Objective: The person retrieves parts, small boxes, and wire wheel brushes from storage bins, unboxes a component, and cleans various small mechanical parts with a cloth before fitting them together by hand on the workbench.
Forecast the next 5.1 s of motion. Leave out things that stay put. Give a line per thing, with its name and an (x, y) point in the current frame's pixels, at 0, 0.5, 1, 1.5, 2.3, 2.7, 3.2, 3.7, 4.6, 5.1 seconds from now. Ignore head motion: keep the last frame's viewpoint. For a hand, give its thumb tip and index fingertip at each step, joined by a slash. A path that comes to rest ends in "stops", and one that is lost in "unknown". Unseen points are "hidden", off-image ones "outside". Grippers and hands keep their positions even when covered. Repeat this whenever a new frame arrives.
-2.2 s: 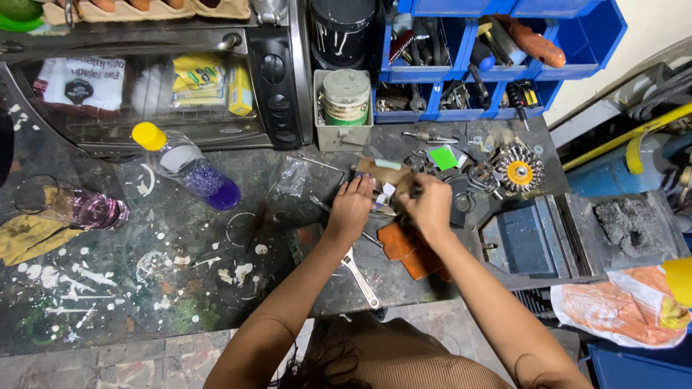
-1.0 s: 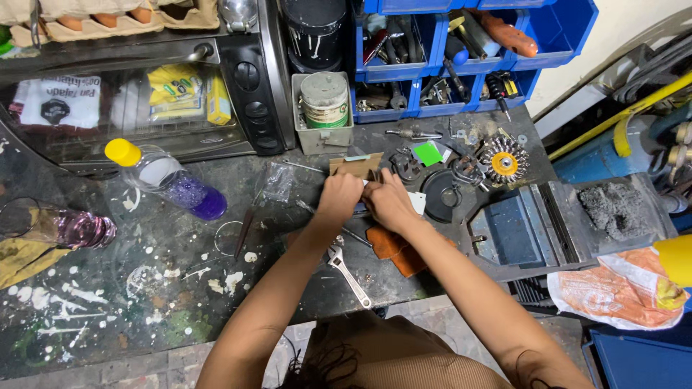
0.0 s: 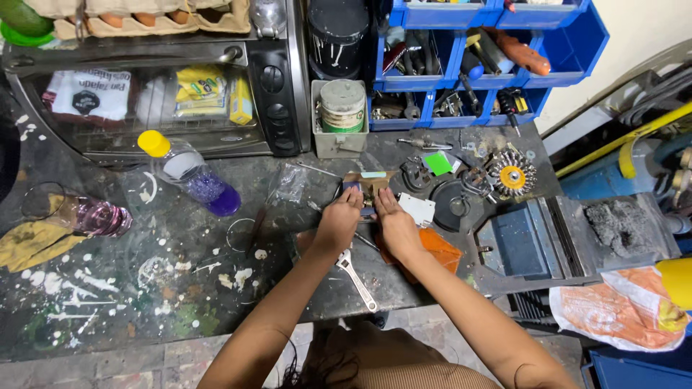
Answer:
small blue and white cardboard box: (369, 196) (369, 192) (362, 196) (365, 191) (363, 193) (364, 192) (362, 193) (375, 199) (379, 202) (405, 249)
orange cloth: (432, 253) (432, 253) (432, 253) (432, 253) (432, 253) (432, 253) (432, 253) (432, 253) (417, 260) (452, 265)
left hand: (358, 216)/(360, 191) (354, 216)/(358, 191) (351, 214)/(340, 186) (357, 212)/(352, 195) (352, 222)/(356, 203) (349, 224)/(357, 205) (348, 226)/(356, 205) (368, 216)/(364, 184) (368, 226)/(367, 181) (395, 273)/(396, 226)
right hand: (380, 214)/(378, 194) (388, 158)/(393, 147) (369, 214)/(365, 194) (380, 216)/(367, 192) (380, 219)/(366, 198) (379, 222)/(365, 202) (378, 227)/(367, 202) (433, 251)/(451, 233) (403, 262)/(444, 240) (458, 258)/(469, 253)

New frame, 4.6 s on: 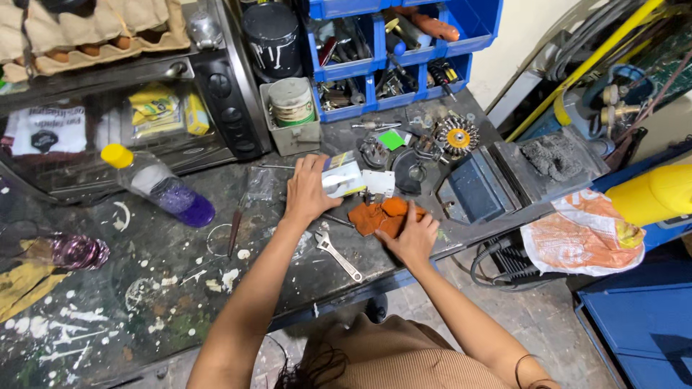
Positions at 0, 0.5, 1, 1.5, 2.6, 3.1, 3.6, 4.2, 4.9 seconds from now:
small blue and white cardboard box: (343, 176) (373, 213) (386, 220) (390, 229) (404, 216) (412, 219) (414, 195) (435, 190) (490, 128)
orange cloth: (384, 217) (415, 213) (414, 220) (391, 213) (433, 234) (436, 207) (410, 236) (407, 245) (412, 224)
left hand: (337, 201)/(327, 160) (369, 237)/(361, 193) (401, 234)/(383, 198) (400, 241)/(369, 203) (396, 220)/(406, 194) (416, 240)/(402, 203) (417, 212)/(405, 189) (424, 220)/(422, 175) (480, 138)/(503, 119)
right hand: (378, 231)/(412, 203) (426, 216)/(435, 209) (397, 240)/(403, 220) (385, 228)/(382, 218) (441, 226)/(436, 229) (444, 217)/(447, 211) (428, 207)/(417, 199) (411, 225)/(405, 221) (511, 117)/(497, 126)

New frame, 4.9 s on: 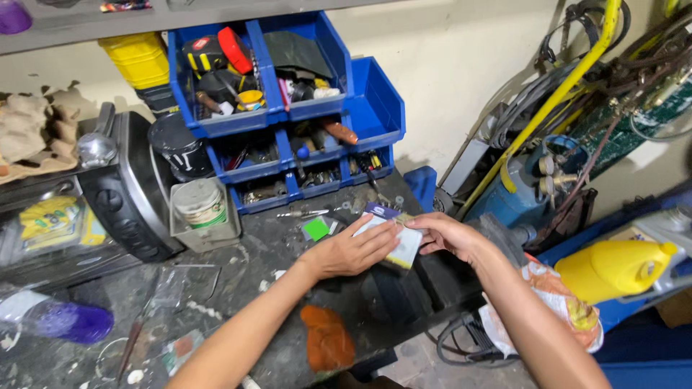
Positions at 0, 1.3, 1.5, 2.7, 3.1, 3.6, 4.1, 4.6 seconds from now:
small blue and white cardboard box: (391, 236) (363, 104) (362, 97) (356, 92) stops
yellow wire wheel brush: (381, 225) (381, 225) (381, 225) (381, 225) (379, 225) (379, 226) (408, 198) (433, 171)
left hand: (374, 253)/(393, 234) (331, 273)/(311, 247) (322, 282)/(302, 258) (298, 293)/(290, 281) (305, 297)/(298, 284) (315, 292)/(307, 279) (339, 266)/(334, 258) (390, 227)/(386, 228)
right hand: (415, 219)/(407, 225) (349, 97)/(344, 101) (347, 92)/(341, 99) (399, 168)/(406, 171) (382, 222)/(391, 213) (387, 231)/(387, 221) (415, 198)/(411, 196) (444, 172)/(432, 167)

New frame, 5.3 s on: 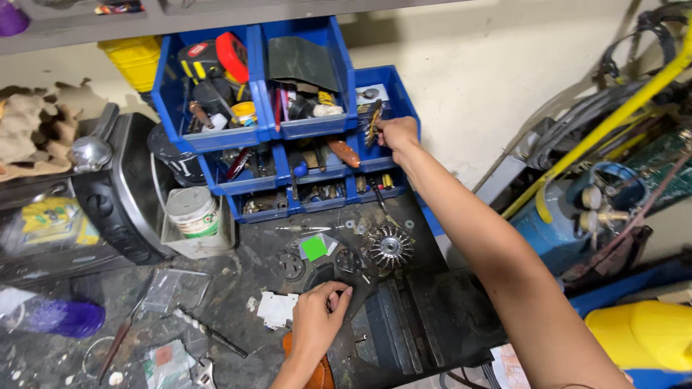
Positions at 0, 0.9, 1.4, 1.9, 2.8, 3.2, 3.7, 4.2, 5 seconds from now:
small blue and white cardboard box: (370, 102) (370, 102) (368, 104) (371, 125) (373, 136) stops
yellow wire wheel brush: (373, 125) (449, 105) (484, 125) (474, 125) (479, 166) (451, 216) (426, 314) (436, 318) (436, 318)
silver wire wheel brush: (390, 246) (390, 246) (390, 246) (390, 246) (390, 246) (390, 246) (390, 246) (390, 246) (375, 244)
left hand: (349, 291)/(345, 290) (402, 156)/(401, 135) (363, 101)/(355, 91) (371, 113)/(367, 108) (381, 233)/(374, 225) (381, 231)/(376, 228) (375, 243)/(368, 242) (358, 247)/(354, 247) (339, 266)/(335, 266)
right hand: (375, 119)/(376, 128) (460, 105)/(458, 114) (495, 131)/(492, 139) (485, 130)/(480, 139) (492, 168)/(490, 177) (459, 214)/(455, 216) (432, 325)/(435, 311) (418, 255)/(431, 253) (385, 262)/(388, 239)

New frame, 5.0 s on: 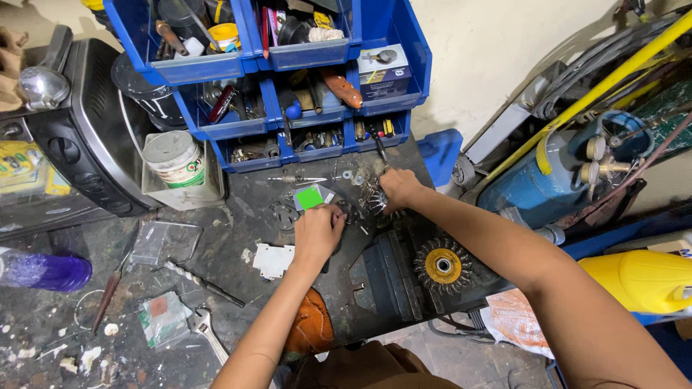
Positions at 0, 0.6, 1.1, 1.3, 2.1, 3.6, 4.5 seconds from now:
silver wire wheel brush: (378, 196) (379, 194) (380, 191) (381, 185) (381, 166) (443, 139) (424, 20)
left hand: (343, 216)/(338, 216) (350, 210)/(346, 206) (369, 182)/(366, 176) (380, 199)/(370, 174) (387, 173)/(375, 152) (382, 171)/(377, 166) (394, 207)/(386, 201)
right hand: (388, 214)/(391, 191) (391, 215)/(389, 184) (399, 204)/(390, 183) (402, 200)/(393, 181) (398, 191)/(396, 167) (456, 137)/(450, 126) (436, 23)/(444, 11)

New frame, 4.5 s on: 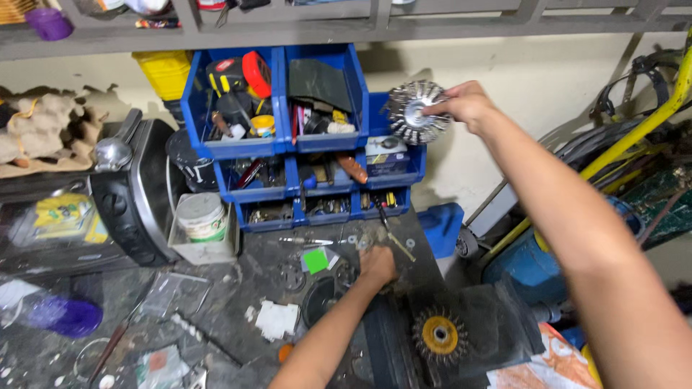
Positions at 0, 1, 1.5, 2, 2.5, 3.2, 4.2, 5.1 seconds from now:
yellow wire wheel brush: (440, 334) (440, 334) (440, 334) (440, 334) (440, 334) (440, 334) (438, 318) (459, 325)
silver wire wheel brush: (417, 112) (382, 114) (379, 113) (380, 109) stops
left hand: (396, 271)/(388, 264) (388, 276)/(390, 265) (388, 277)/(390, 265) (386, 279)/(387, 265) (384, 281)/(386, 267) (380, 273)/(379, 259) (384, 339)/(382, 324) (424, 314)/(419, 298)
right hand: (428, 115)/(434, 106) (378, 115)/(392, 104) (379, 116)/(388, 103) (384, 109)/(388, 86) (384, 110)/(386, 74) (411, 102)/(419, 76) (450, 315)/(456, 290) (466, 331)/(454, 304)

